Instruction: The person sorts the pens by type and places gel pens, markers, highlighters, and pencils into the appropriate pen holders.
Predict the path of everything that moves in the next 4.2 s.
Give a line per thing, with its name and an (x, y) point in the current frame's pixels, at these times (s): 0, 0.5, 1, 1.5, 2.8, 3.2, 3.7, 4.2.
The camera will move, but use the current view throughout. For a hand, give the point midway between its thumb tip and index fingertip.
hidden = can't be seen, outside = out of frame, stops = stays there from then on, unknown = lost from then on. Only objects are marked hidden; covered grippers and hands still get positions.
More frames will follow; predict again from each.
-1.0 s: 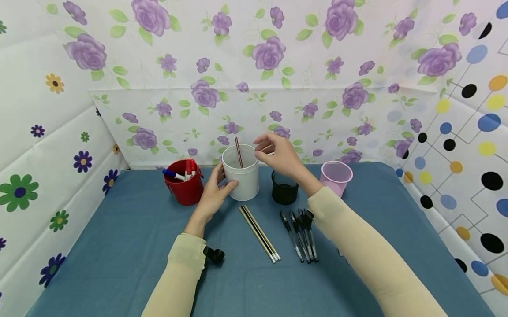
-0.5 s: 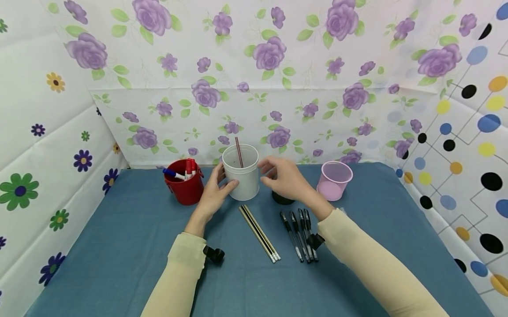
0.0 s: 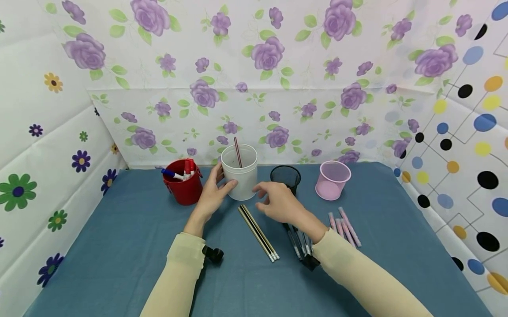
gold pencil: (256, 234) (256, 234) (254, 234) (254, 236) (257, 227) (261, 216) (265, 199) (272, 180)
right hand: (251, 198) (245, 214) (243, 221) (247, 231) (250, 220) (254, 210) (259, 193) (266, 177)

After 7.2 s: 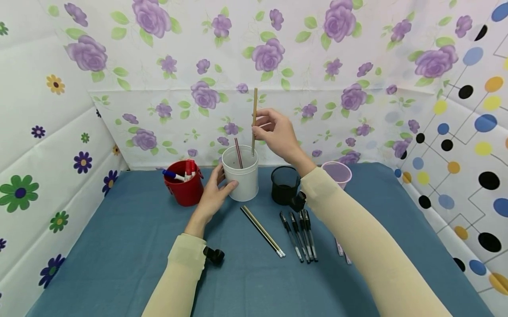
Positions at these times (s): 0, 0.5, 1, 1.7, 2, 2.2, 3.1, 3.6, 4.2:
gold pencil: (254, 122) (248, 131) (245, 140) (243, 154) (236, 154) stops
right hand: (250, 123) (244, 131) (242, 138) (240, 141) (242, 141) (246, 141) (254, 182) (254, 197) (249, 208)

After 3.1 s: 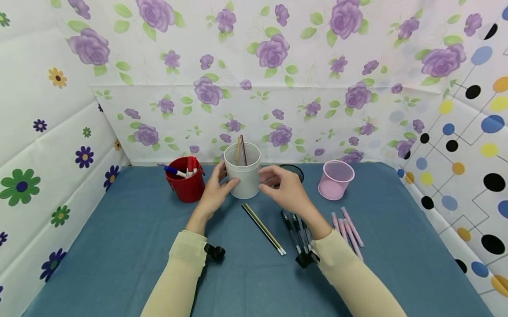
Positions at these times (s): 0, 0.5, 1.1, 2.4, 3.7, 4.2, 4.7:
black striped pencil: (262, 230) (262, 230) (262, 230) (261, 230) (257, 222) (260, 206) (266, 194)
right hand: (256, 179) (256, 195) (251, 206) (250, 222) (255, 221) (258, 208) (263, 197)

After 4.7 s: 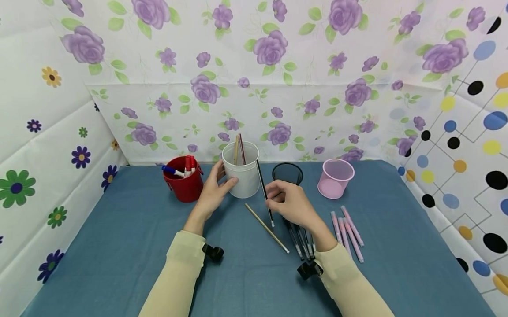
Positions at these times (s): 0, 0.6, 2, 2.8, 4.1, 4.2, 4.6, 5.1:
black striped pencil: (265, 194) (272, 184) (277, 162) (276, 129) (253, 119) (252, 121) (247, 127) (245, 131)
right hand: (262, 196) (268, 188) (272, 168) (271, 136) (249, 126) (248, 127) (244, 132) (241, 137)

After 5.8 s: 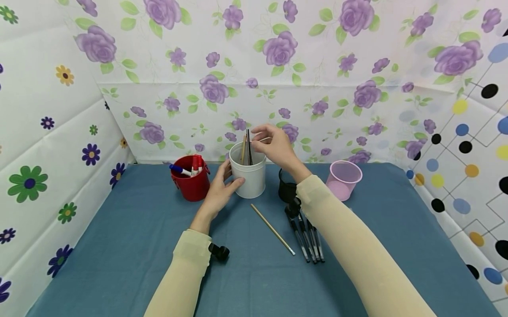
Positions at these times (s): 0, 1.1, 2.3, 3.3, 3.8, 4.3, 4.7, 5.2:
right hand: (249, 138) (265, 154) (267, 195) (262, 213) (262, 218) (264, 223) stops

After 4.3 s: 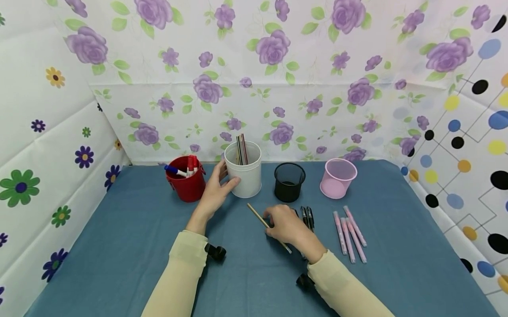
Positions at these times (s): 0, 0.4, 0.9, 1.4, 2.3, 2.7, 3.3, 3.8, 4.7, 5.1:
gold pencil: (269, 228) (269, 228) (268, 228) (267, 220) (270, 197) (276, 181) (282, 157) (280, 144) (274, 118) (267, 114)
right hand: (261, 222) (261, 222) (261, 223) (262, 216) (266, 195) (271, 180) (277, 157) (276, 144) (270, 120) (263, 117)

